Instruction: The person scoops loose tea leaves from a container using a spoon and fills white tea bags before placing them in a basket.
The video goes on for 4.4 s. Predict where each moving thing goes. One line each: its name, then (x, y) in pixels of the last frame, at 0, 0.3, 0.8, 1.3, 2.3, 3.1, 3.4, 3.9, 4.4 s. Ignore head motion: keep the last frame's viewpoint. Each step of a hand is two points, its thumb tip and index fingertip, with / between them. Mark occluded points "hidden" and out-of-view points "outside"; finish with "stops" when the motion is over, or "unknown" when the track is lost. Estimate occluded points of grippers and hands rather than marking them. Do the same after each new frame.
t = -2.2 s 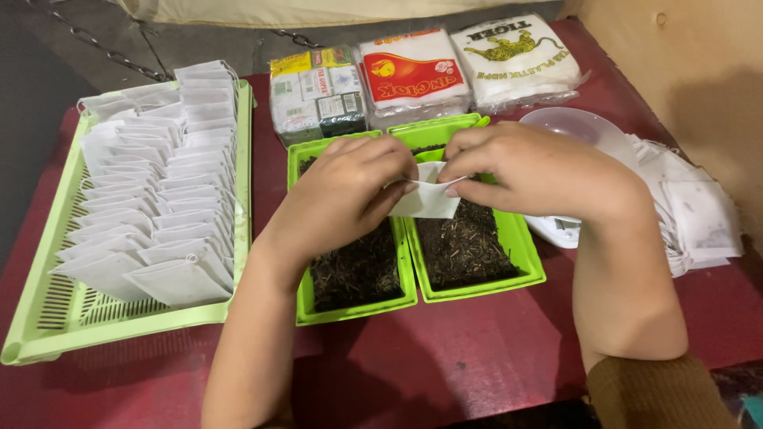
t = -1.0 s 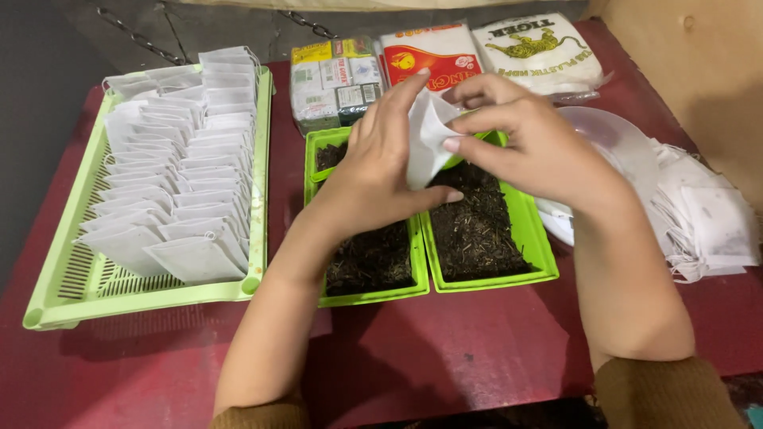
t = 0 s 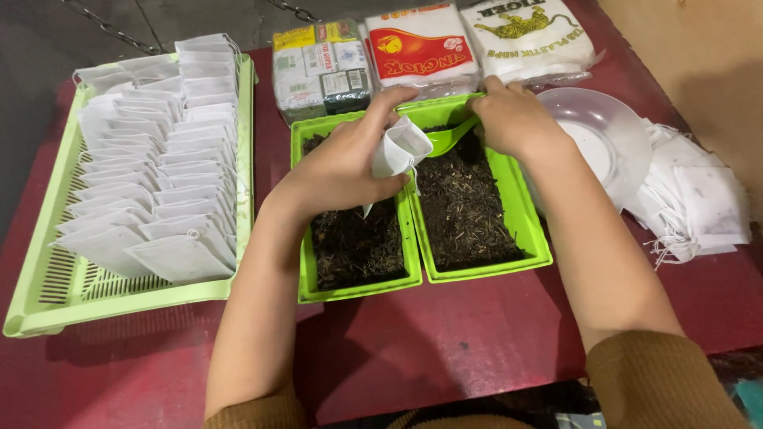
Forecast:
white drawstring tea bag: (399, 151) (403, 154) (404, 155) (406, 157) (407, 159) (412, 165) (408, 171) (407, 171) (408, 162)
green plastic spoon: (453, 136) (459, 134) (449, 185) (451, 209) (470, 206) (494, 117) (484, 116) (465, 110) (491, 103)
left hand: (399, 183)/(417, 97) (404, 187)/(424, 99) (403, 190)/(427, 101) (403, 190)/(428, 103) (406, 193)/(429, 111) (410, 200)/(434, 110) (419, 203)/(437, 102) (419, 196)/(430, 87) (407, 187)/(435, 93)
right hand: (502, 128)/(476, 113) (483, 132)/(477, 119) (456, 171)/(445, 168) (460, 197)/(441, 200) (470, 187)/(471, 197) (529, 73)/(520, 89) (516, 73)/(509, 90) (484, 123)/(479, 112) (531, 100)/(522, 92)

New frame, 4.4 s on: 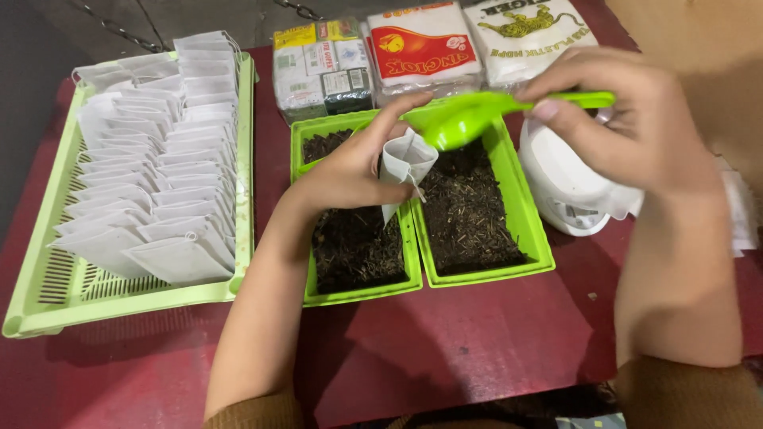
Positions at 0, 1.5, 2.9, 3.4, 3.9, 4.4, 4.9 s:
white drawstring tea bag: (405, 164) (408, 178) stops
green plastic spoon: (486, 111) (502, 161) (463, 203) (489, 221) (491, 208) (499, 157) (462, 127)
left hand: (404, 190)/(433, 95) (415, 211)/(439, 111) (414, 211)/(433, 106) stops
right hand: (531, 104)/(521, 95) (524, 121)/(513, 133) (484, 193)/(464, 195) (517, 208)/(494, 217) (503, 188)/(494, 191) (528, 116)/(513, 124) (496, 102)/(485, 102)

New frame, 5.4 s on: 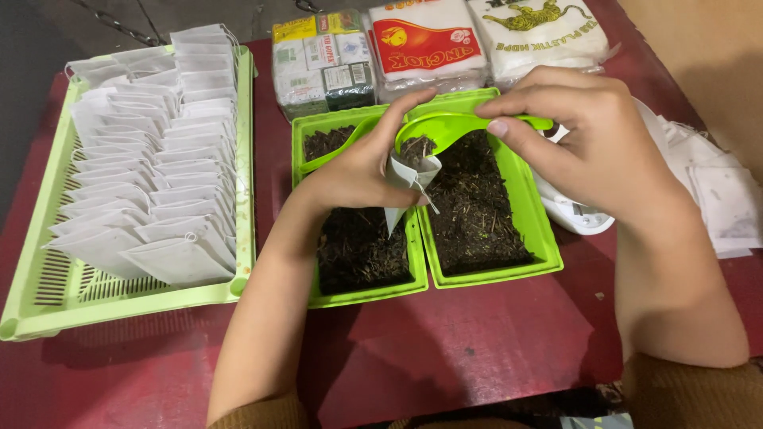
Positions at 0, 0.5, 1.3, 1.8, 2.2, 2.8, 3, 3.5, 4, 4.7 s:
white drawstring tea bag: (409, 176) (409, 174) (404, 159) (405, 162) (405, 164) (410, 168) (412, 167) (411, 170) (410, 170) (398, 166)
green plastic spoon: (463, 124) (439, 123) (476, 122) (516, 193) (519, 219) (518, 198) (519, 183) (489, 126) (451, 127) (460, 118)
left hand: (416, 198)/(435, 93) (420, 200)/(434, 91) (427, 195)/(420, 93) (431, 193)/(425, 100) (429, 197)/(425, 95) (427, 206)/(433, 103) (427, 207)/(434, 104) (427, 209)/(436, 107) (426, 202)/(431, 99) (403, 122)/(389, 122)
right hand: (492, 121)/(479, 112) (495, 138)/(479, 120) (494, 96)/(493, 104) (526, 180)/(514, 182) (540, 220)/(520, 217) (513, 173)/(515, 184) (524, 147)/(519, 156) (523, 78)/(512, 85) (477, 137)/(464, 122) (481, 103)/(475, 83)

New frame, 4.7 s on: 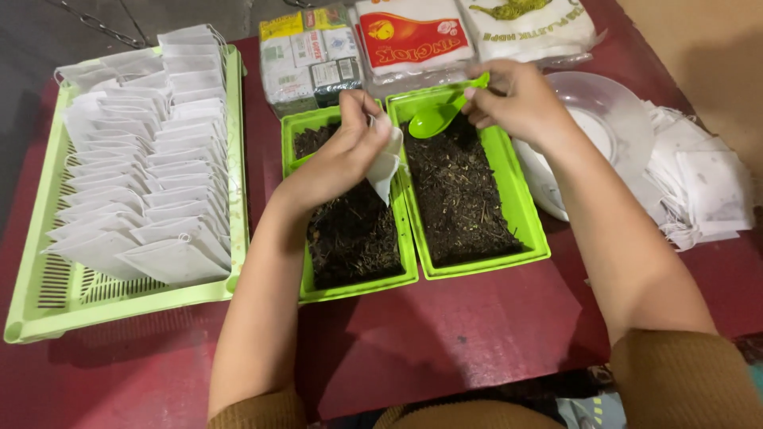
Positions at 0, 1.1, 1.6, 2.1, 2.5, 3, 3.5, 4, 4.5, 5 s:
white drawstring tea bag: (385, 161) (495, 69) (566, 55) (587, 60) (582, 52) (593, 49) (591, 76) (606, 63) (608, 61) (620, 61)
green plastic spoon: (446, 111) hidden hidden (564, 35) stops
left hand: (387, 117)/(375, 118) (496, 128)/(491, 75) (549, 79)/(550, 76) (568, 80)/(570, 66) (562, 104)/(565, 66) (577, 99)/(576, 54) (581, 92)/(572, 52) (585, 100)/(574, 52) (591, 99)/(584, 49) (598, 98)/(590, 55)
right hand: (468, 94)/(462, 75) (500, 116)/(491, 62) (566, 82)/(557, 44) (588, 94)/(585, 51) (582, 88)/(575, 39) (597, 73)/(587, 40) (602, 113)/(610, 108) (609, 104)/(599, 96) (611, 98)/(613, 99) (613, 101)/(602, 58)

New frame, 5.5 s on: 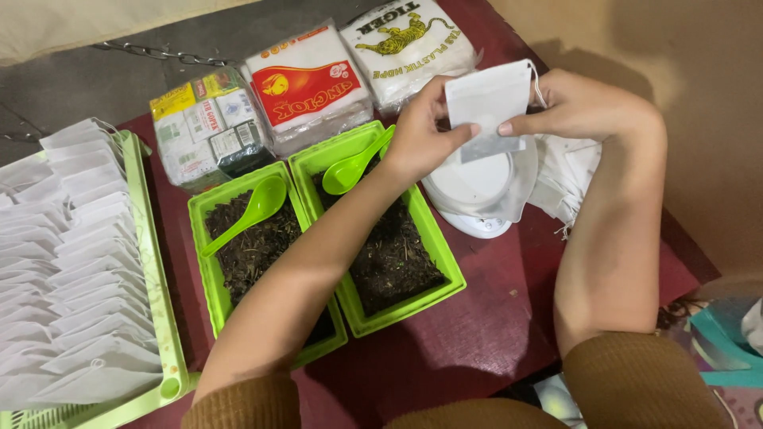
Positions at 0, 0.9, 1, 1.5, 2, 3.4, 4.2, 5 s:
white drawstring tea bag: (489, 110) (472, 127) (469, 129) (469, 129) (469, 129) (448, 113) (243, 274) (22, 409)
left hand: (477, 128)/(469, 83) (436, 107)/(442, 73) (433, 108)/(437, 78) (443, 122)/(440, 99) (441, 129)/(441, 100) (424, 87)/(412, 97) (229, 259)/(214, 268) outside
right hand: (507, 132)/(505, 131) (529, 73)/(527, 71) (527, 80)/(525, 83) (520, 99)/(517, 103) (521, 98)/(518, 101) (477, 76)/(484, 73) (262, 253)/(249, 241) (19, 382)/(19, 376)

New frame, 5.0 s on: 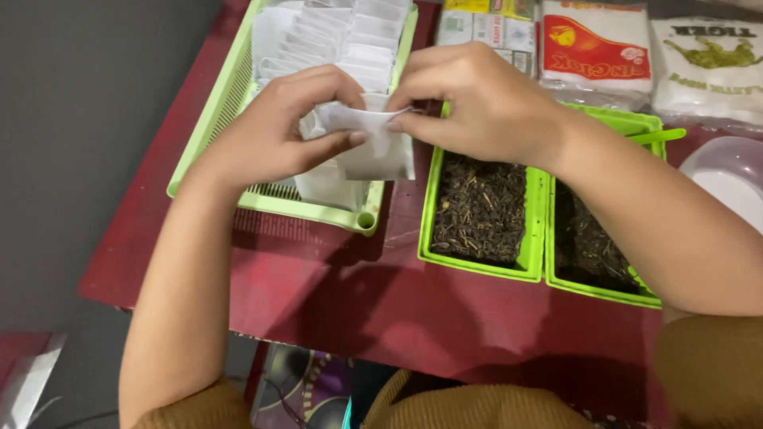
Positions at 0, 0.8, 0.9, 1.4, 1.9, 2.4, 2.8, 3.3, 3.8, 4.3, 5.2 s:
white drawstring tea bag: (374, 142) (249, 150) (253, 154) (265, 171) (267, 161) stops
white drawstring tea bag: hidden hidden hidden hidden hidden hidden outside outside outside (727, 155) (632, 184)
left hand: (364, 136)/(358, 119) (204, 140)/(219, 133) (212, 148)/(229, 143) (229, 161)/(244, 152) (229, 132)/(252, 119) (501, 131)/(523, 118) (749, 208)/(762, 204) outside outside (692, 139)/(758, 94) (616, 166)/(630, 161)
right hand: (392, 120)/(388, 117) (259, 140)/(257, 138) (259, 145)/(260, 144) (280, 162)/(279, 157) (295, 137)/(305, 130) (607, 93)/(610, 78) outside outside outside (750, 139)/outside (650, 170)/(651, 155)

